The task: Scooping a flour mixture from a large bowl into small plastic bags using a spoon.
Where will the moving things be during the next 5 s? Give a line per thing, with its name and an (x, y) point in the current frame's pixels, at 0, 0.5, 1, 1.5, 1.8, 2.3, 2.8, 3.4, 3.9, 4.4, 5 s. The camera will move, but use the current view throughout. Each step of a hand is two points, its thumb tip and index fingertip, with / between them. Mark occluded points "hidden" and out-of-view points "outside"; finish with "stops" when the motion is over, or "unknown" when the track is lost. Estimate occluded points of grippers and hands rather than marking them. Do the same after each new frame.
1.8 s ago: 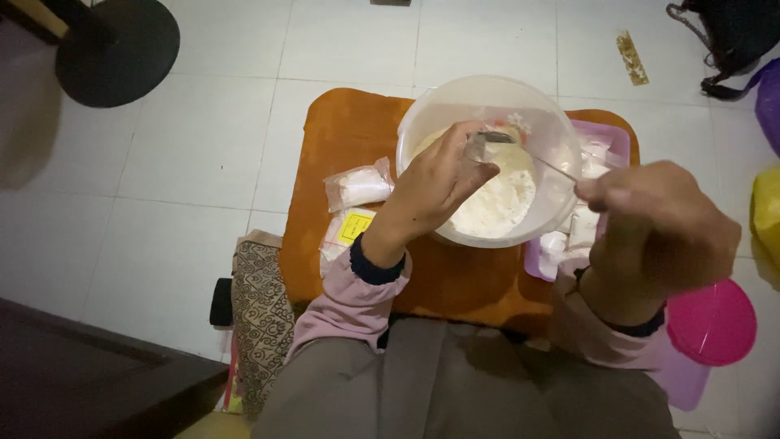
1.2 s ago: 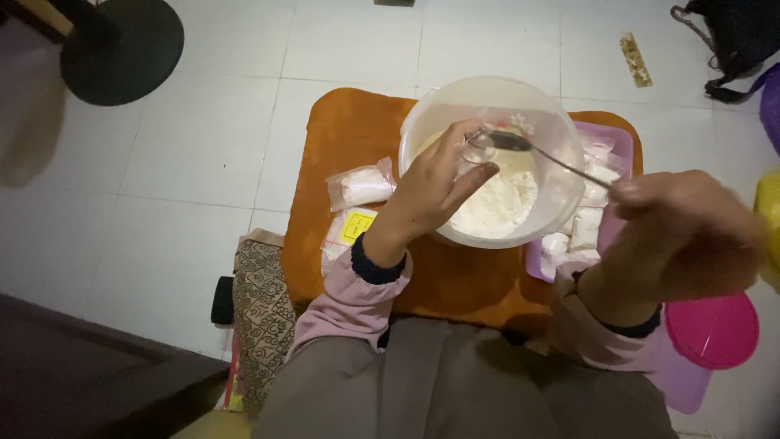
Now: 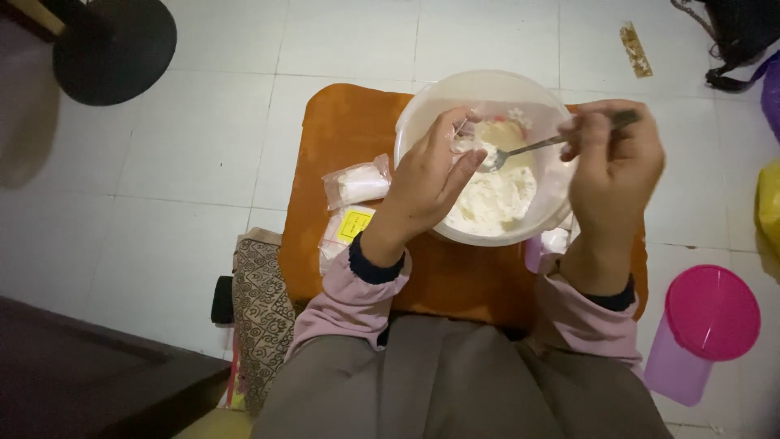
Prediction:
long metal spoon: (548, 143) (601, 142) (605, 139) (609, 125) (564, 141) (550, 168) (572, 127) (518, 147) (497, 166) (495, 178) (554, 140)
small clear zip bag: (467, 141) (473, 143) (473, 143) (479, 151) (482, 151) (467, 138) (466, 153) (465, 144) stops
left hand: (478, 151)/(471, 113) (483, 155)/(476, 114) (488, 158)/(476, 110) (498, 168)/(482, 93) (497, 169)/(483, 92) (484, 154)/(463, 87) (477, 169)/(461, 107) (479, 163)/(461, 99) (481, 164)/(463, 97) (483, 165)/(463, 98) (481, 161)/(451, 98)
right hand: (597, 115)/(582, 115) (668, 119)/(655, 117) (682, 113)/(671, 114) (726, 83)/(713, 88) (641, 112)/(628, 120) (595, 218)/(605, 223) (657, 136)/(644, 133) (545, 115)/(531, 116) (501, 145)/(501, 141) (504, 142)/(505, 149) (622, 106)/(601, 111)

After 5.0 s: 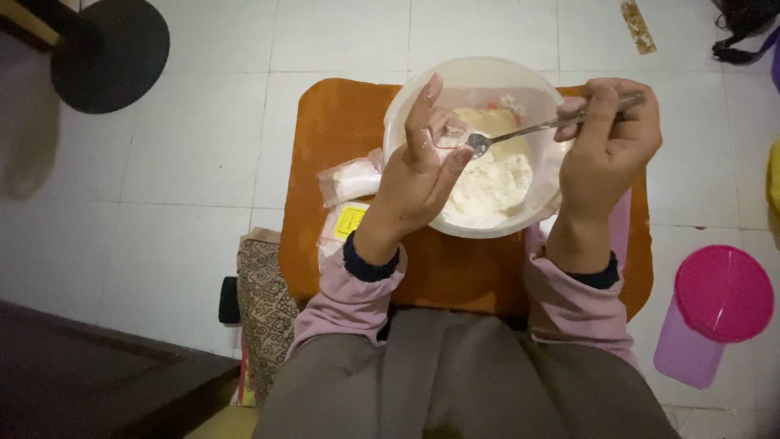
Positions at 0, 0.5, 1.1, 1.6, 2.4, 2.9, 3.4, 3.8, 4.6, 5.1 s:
long metal spoon: (542, 127) (613, 104) (511, 165) (599, 129) (462, 167) (519, 124) (605, 101) (536, 149) (577, 102) (512, 126)
small clear zip bag: (452, 137) (469, 140) (462, 140) (446, 142) (437, 137) (440, 138) (466, 139) (463, 138) (458, 138) (451, 137)
left hand: (468, 152)/(434, 88) (484, 159)/(455, 87) (478, 155)/(449, 87) (455, 153)/(412, 107) (459, 155)/(418, 108) (457, 151)/(425, 109) (478, 161)/(457, 108) (477, 160)/(456, 112) (468, 156)/(445, 116) (469, 156)/(445, 115)
right hand: (610, 87)/(590, 94) (755, 54)/(717, 62) (569, 211)/(543, 189) (740, 187)/(726, 166) (470, 140)/(462, 141) (570, 84)/(554, 90) (752, 53)/(717, 61) (615, 149)/(598, 148) (656, 104)/(646, 91) (537, 106)/(521, 113)

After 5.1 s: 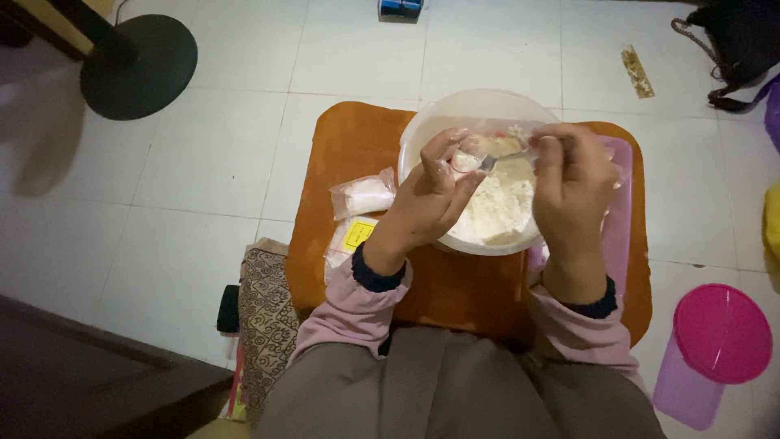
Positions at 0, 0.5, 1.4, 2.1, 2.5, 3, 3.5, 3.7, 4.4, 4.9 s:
long metal spoon: (522, 154) (492, 197) (575, 145) (554, 162) (541, 187) (503, 176) (481, 199) (492, 184) (594, 150) (583, 142)
right hand: (545, 137)/(531, 142) (490, 178)/(491, 180) (649, 122)/(625, 127) (632, 151)/(599, 161) (600, 249)/(588, 225) (524, 148)/(518, 160) (488, 184)/(483, 186) (502, 159)/(501, 171) (674, 125)/(657, 128) (680, 112)/(656, 117)

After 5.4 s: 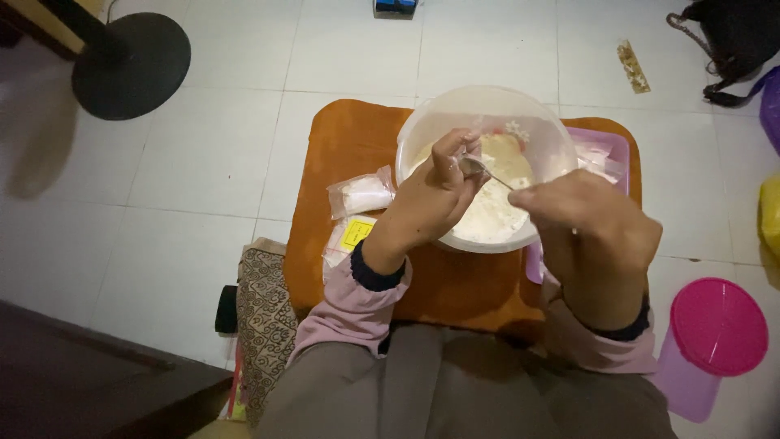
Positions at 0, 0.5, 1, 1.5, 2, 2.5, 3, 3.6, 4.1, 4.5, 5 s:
long metal spoon: (505, 184) (604, 165) (510, 180) (498, 196) stops
left hand: (481, 176)/(464, 148) (478, 173)/(459, 141) (477, 175)/(459, 142) (482, 179)/(463, 144) (478, 179)/(462, 142) (455, 154)/(445, 123) (458, 156)/(443, 133) (454, 154)/(440, 146) stops
right hand: (534, 194)/(528, 203) (669, 179)/(644, 183) (522, 171)/(519, 169) (512, 162)/(527, 145) (487, 159)/(485, 164) (501, 152)/(495, 162) (505, 153)/(498, 162) (500, 154)/(495, 165) (502, 154)/(497, 164) (500, 158)/(500, 157) (498, 167)/(514, 155)

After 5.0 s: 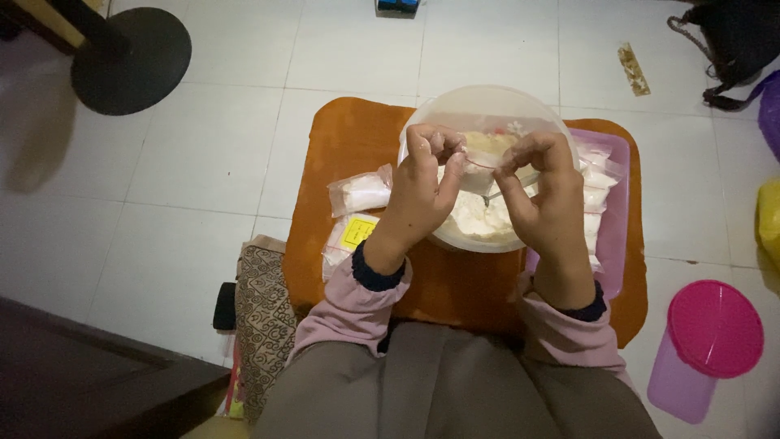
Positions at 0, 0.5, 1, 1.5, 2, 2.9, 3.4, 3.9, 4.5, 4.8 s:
left hand: (460, 156)/(445, 147) (463, 160)/(447, 152) (475, 173)/(459, 152) (477, 179)/(458, 165) (475, 173)/(454, 159) (474, 171)/(462, 159) (467, 168)/(455, 158) (473, 165)/(457, 152) (478, 169)/(461, 153) (475, 162)/(453, 155)
right hand: (501, 166)/(517, 154) (493, 169)/(514, 153) (491, 168)/(517, 161) (493, 172)/(510, 168) (501, 167)/(517, 168) (492, 171)/(509, 161) (498, 168)/(518, 161) (507, 161)/(526, 163) (500, 165)/(521, 169) (513, 157)/(535, 168)

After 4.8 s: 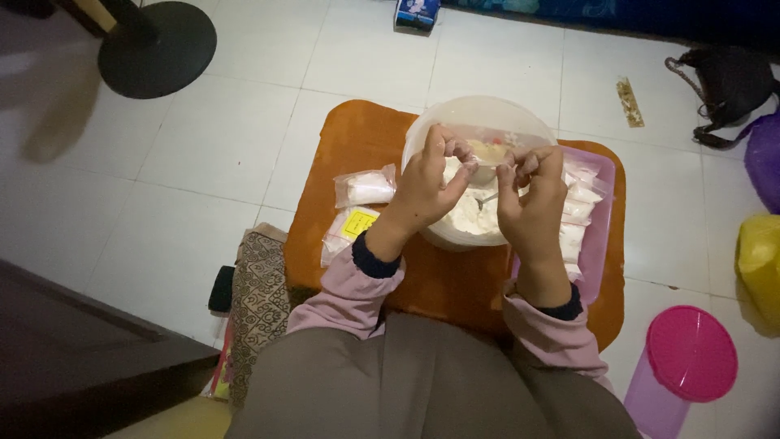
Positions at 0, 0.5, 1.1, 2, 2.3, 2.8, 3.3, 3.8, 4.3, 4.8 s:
left hand: (473, 164)/(454, 155) (470, 163)/(452, 153) (469, 161)/(449, 152) (484, 190)/(467, 139) (483, 186)/(466, 137) (478, 176)/(464, 143) (478, 161)/(456, 147) (472, 158)/(450, 147) (477, 168)/(458, 144) (475, 165)/(453, 144)
right hand: (508, 163)/(527, 173) (513, 162)/(532, 174) (516, 161)/(538, 172) (512, 163)/(546, 170) (502, 163)/(534, 162) (497, 169)/(514, 166) (493, 165)/(510, 153) (505, 160)/(527, 139) (517, 163)/(544, 151) (505, 164)/(533, 146)

